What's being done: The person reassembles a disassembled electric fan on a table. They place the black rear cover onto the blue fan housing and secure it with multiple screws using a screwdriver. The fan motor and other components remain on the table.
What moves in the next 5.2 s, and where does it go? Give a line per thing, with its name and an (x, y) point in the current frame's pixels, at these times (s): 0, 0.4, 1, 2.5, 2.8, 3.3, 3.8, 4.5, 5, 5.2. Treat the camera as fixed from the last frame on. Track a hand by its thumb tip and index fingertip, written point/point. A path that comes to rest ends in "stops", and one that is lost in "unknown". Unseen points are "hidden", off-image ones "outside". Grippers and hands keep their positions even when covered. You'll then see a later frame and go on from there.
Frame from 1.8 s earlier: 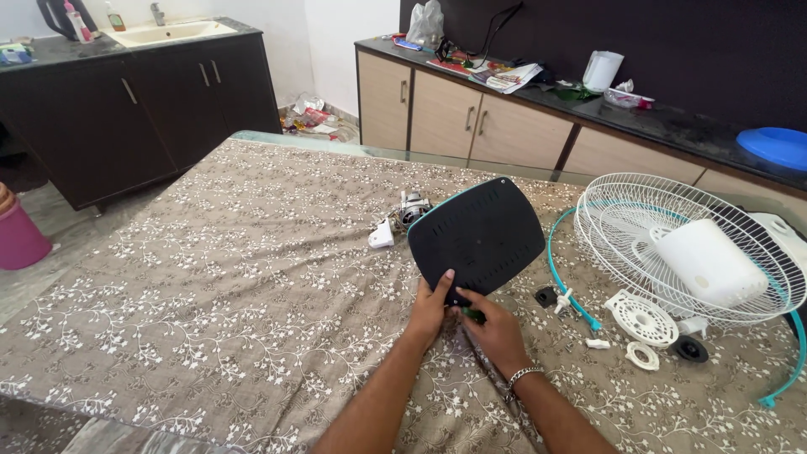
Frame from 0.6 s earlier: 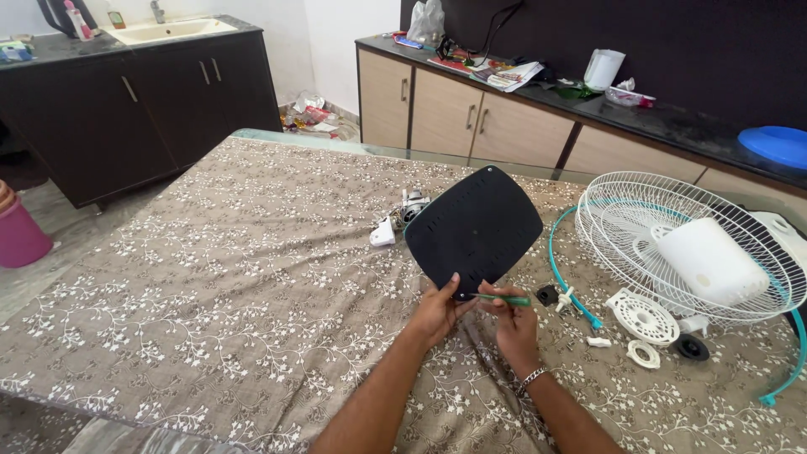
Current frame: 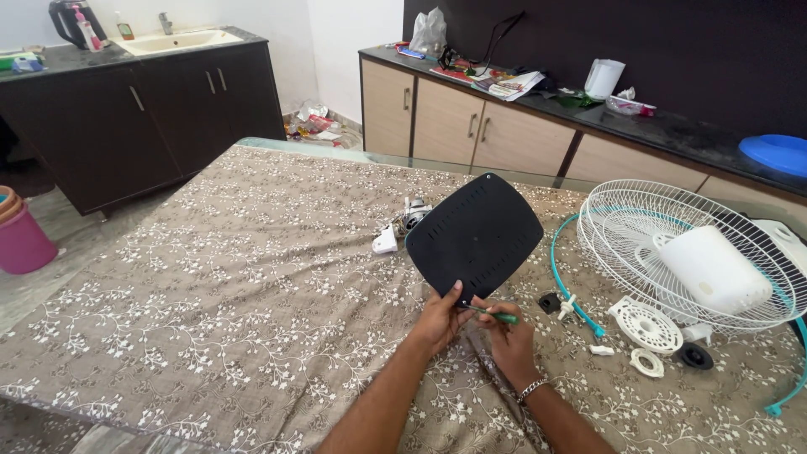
blue fan base with black cover: (474, 238) (476, 237) (479, 242) (477, 242) (475, 240) (478, 242) (482, 243) stops
green-handled screwdriver: (498, 315) (497, 314) (479, 313) hidden (477, 313) hidden hidden hidden hidden hidden
left hand: (457, 281)/(464, 280) (457, 281)/(463, 278) (460, 285)/(458, 276) (455, 285)/(454, 276) (456, 282)/(458, 276) (457, 283)/(468, 287) (460, 285)/(458, 278) (462, 290)/(452, 274) stops
right hand: (487, 316)/(488, 310) (481, 315)/(486, 307) (481, 324)/(485, 300) (477, 325)/(473, 304) (481, 325)/(478, 303) (474, 324)/(473, 301) (472, 321)/(475, 301) (470, 328)/(467, 312) (474, 327)/(474, 316) (474, 323)/(480, 316)

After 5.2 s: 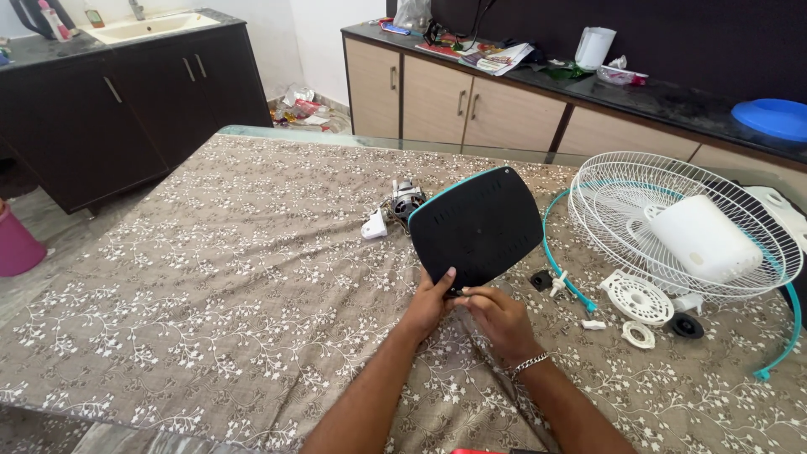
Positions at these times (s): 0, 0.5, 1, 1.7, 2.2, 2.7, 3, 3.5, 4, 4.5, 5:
blue fan base with black cover: (475, 228) (480, 231) (466, 234) (477, 251) (476, 254) (475, 253) (463, 240) (464, 227) (472, 231) (439, 236) (450, 240)
green-handled screwdriver: hidden (467, 306) (574, 278) (575, 315) (570, 318) (563, 287) (545, 278) (532, 267) (537, 280) (543, 291) (541, 283)
left hand: (451, 269)/(441, 255) (453, 270)/(445, 253) (431, 264)/(429, 255) (435, 275)/(431, 255) (431, 270)/(424, 253) (440, 276)/(425, 251) (423, 261)/(416, 252) (449, 266)/(439, 252) (490, 265)/(482, 253) (478, 262)/(482, 258) (485, 268)/(487, 264)
right hand: (465, 306)/(470, 299) (457, 311)/(467, 286) (557, 284)/(554, 285) (570, 330)/(562, 324) (569, 333)/(560, 320) (551, 294)/(548, 290) (532, 283)/(524, 270) (517, 267)/(510, 264) (522, 274)/(518, 268) (518, 283)/(519, 280) (521, 278)/(516, 274)

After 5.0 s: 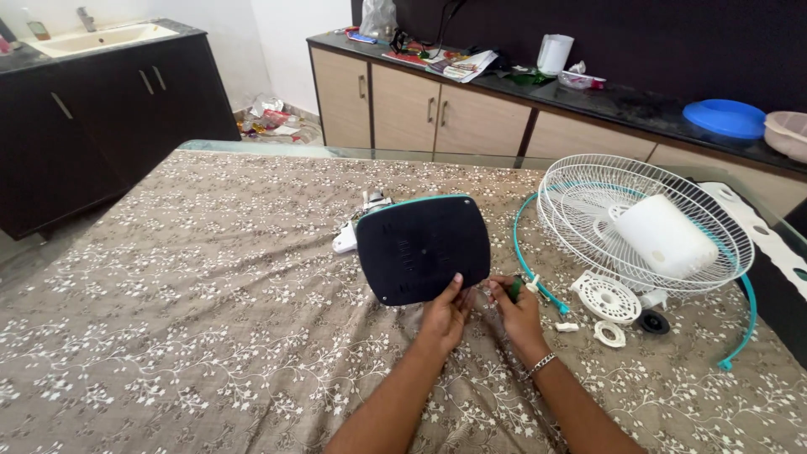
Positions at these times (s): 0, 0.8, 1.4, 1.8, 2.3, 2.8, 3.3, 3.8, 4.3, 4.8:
green-handled screwdriver: (514, 289) (511, 287) (505, 286) (500, 292) (500, 293) (496, 296) (518, 278) (527, 280) (518, 290) (512, 294)
left hand: (459, 277)/(461, 272) (464, 279)/(455, 268) (468, 281)/(456, 269) (465, 280)/(454, 268) (464, 280)/(453, 267) (465, 279)/(454, 266) (466, 280)/(450, 265) stops
right hand: (494, 284)/(490, 280) (492, 285)/(488, 283) (488, 282)/(489, 281) (484, 289)/(483, 279) (482, 291)/(489, 278) (480, 290)/(486, 280) (512, 279)/(509, 268) (519, 277)/(521, 273) (505, 284)/(519, 283) (496, 288)/(513, 288)

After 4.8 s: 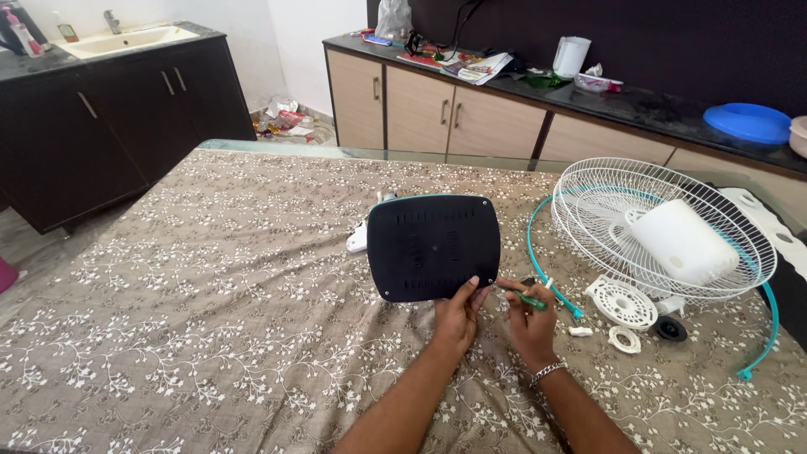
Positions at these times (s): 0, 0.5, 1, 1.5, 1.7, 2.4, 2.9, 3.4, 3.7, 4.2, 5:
green-handled screwdriver: (526, 299) (525, 300) (518, 298) (506, 295) (504, 289) (500, 292) (510, 293) (510, 295) (501, 292) (509, 293) (500, 290)
right hand: (510, 293)/(527, 293) (506, 294)/(523, 293) (503, 298)/(520, 289) (498, 303)/(502, 292) (502, 301)/(509, 292) (500, 300)/(501, 291) (511, 301)/(510, 282) (507, 304)/(512, 280) (504, 303)/(502, 288) (508, 304)/(511, 283) (504, 303)/(503, 293)

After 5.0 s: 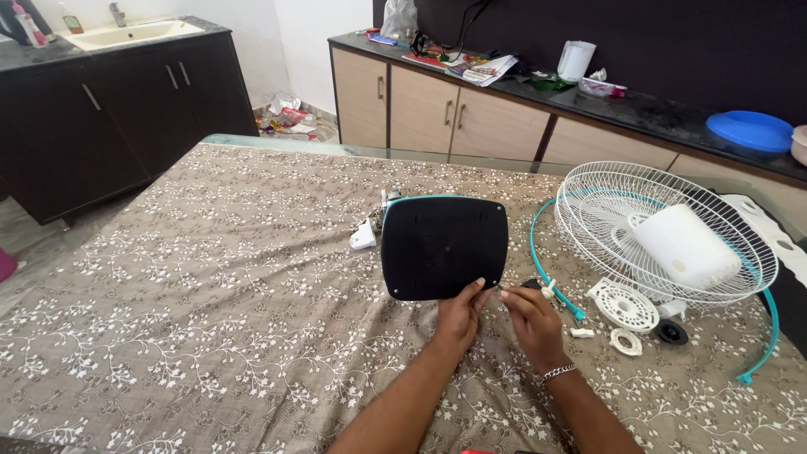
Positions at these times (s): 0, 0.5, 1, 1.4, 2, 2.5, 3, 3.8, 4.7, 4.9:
blue fan base with black cover: (445, 248) (442, 248) (445, 248) (443, 248) (441, 248) (441, 247) (446, 245) (478, 251) (447, 271) (454, 272)
green-handled screwdriver: (503, 289) (524, 299) (505, 290) (510, 290) (508, 289) (510, 293) (561, 282) (555, 288) (554, 319) (549, 307)
left hand: (479, 282)/(467, 269) (480, 280)/(468, 268) (481, 283)/(464, 268) (481, 282)/(468, 268) (478, 281)/(467, 269) (477, 281)/(468, 271) (480, 279)/(468, 268) (438, 261)/(428, 246) (414, 264)/(402, 241) (421, 261)/(410, 244)
right hand: (506, 302)/(506, 292) (508, 301)/(520, 286) (509, 303)/(510, 290) (510, 299)/(514, 282) (511, 303)/(512, 294) (508, 300)/(519, 294) (546, 273)/(543, 271) (540, 278)/(538, 278) (544, 329)/(551, 327) (534, 313)/(540, 312)

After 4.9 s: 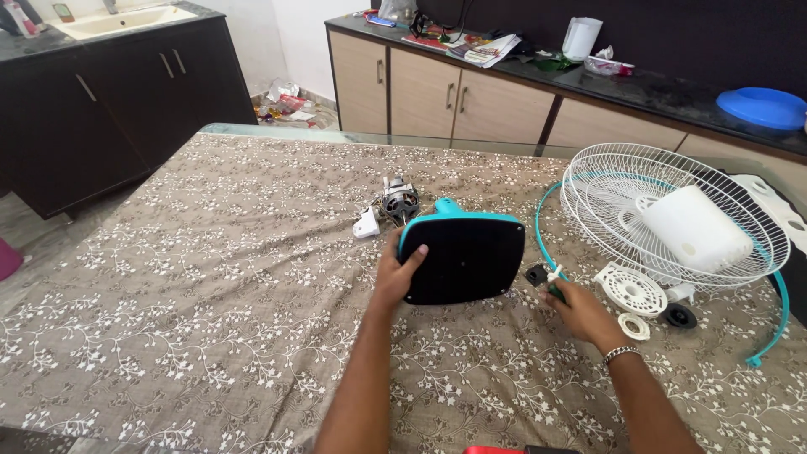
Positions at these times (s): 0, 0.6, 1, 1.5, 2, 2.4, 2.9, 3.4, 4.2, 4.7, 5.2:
blue fan base with black cover: (460, 257) (471, 256) (477, 252) stops
green-handled screwdriver: (556, 291) (490, 267) (472, 251) (459, 244) (455, 243) (474, 246) (465, 286) (484, 249) (462, 273) stops
left hand: (426, 247)/(415, 231) (420, 238)/(419, 225) (416, 241)/(426, 230) (418, 244)/(428, 232) (419, 244)/(427, 230) (445, 247)/(423, 228) (439, 245)/(435, 229) (440, 244)/(435, 231) stops
right hand: (541, 297)/(546, 297) (469, 270)/(470, 270) (452, 254)/(446, 248) (436, 247)/(434, 245) (432, 244)/(436, 242) (450, 241)/(453, 248) (484, 263)/(466, 276) (477, 253)/(477, 241) (453, 272)/(453, 263) stops

